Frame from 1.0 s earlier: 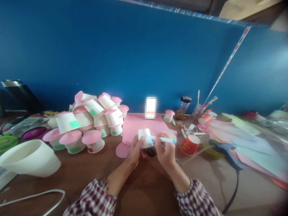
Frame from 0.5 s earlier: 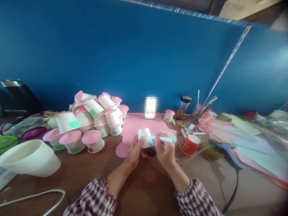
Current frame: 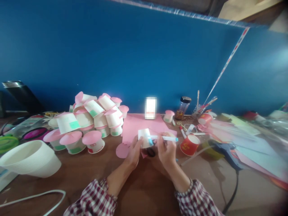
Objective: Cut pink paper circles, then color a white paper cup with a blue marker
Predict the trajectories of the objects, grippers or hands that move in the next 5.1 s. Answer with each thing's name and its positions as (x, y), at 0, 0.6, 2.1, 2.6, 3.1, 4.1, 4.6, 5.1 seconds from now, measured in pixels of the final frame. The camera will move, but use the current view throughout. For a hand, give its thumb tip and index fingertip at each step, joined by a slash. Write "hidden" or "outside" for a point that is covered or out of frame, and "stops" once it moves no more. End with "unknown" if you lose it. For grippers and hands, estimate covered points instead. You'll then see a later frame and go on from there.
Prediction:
white paper cup with blue patch: (145, 137) (143, 137) (88, 164) stops
white paper cup: hidden hidden (169, 141) (169, 141) (162, 134) (154, 137) (153, 139) hidden
blue marker: (165, 138) (170, 135) (189, 135) (198, 133) (193, 134) (170, 135) (166, 135) (171, 138)
right hand: (159, 136)/(157, 137) (166, 132)/(164, 133) (187, 130)/(184, 126) (196, 129)/(193, 126) (189, 129)/(188, 123) (161, 134)/(168, 125) (156, 137)/(162, 127) (164, 136)/(160, 134)

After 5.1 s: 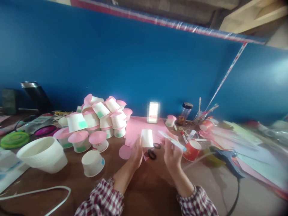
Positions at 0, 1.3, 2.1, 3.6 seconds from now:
blue marker: (173, 141) (166, 144) (165, 143) (163, 144)
right hand: (167, 139)/(163, 137) (159, 142)/(157, 141) (159, 142)/(156, 141) (157, 143)/(154, 143)

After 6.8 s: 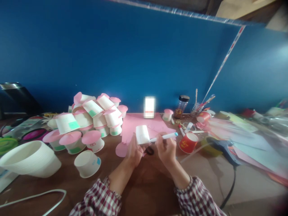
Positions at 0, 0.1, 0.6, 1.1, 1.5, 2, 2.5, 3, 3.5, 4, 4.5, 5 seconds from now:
right hand: (159, 136)/(157, 139) (162, 135)/(158, 139) (154, 139)/(152, 137) (153, 140)/(150, 138) (154, 139)/(151, 138) (154, 139)/(151, 139) (154, 139)/(151, 140) (157, 138)/(154, 138) stops

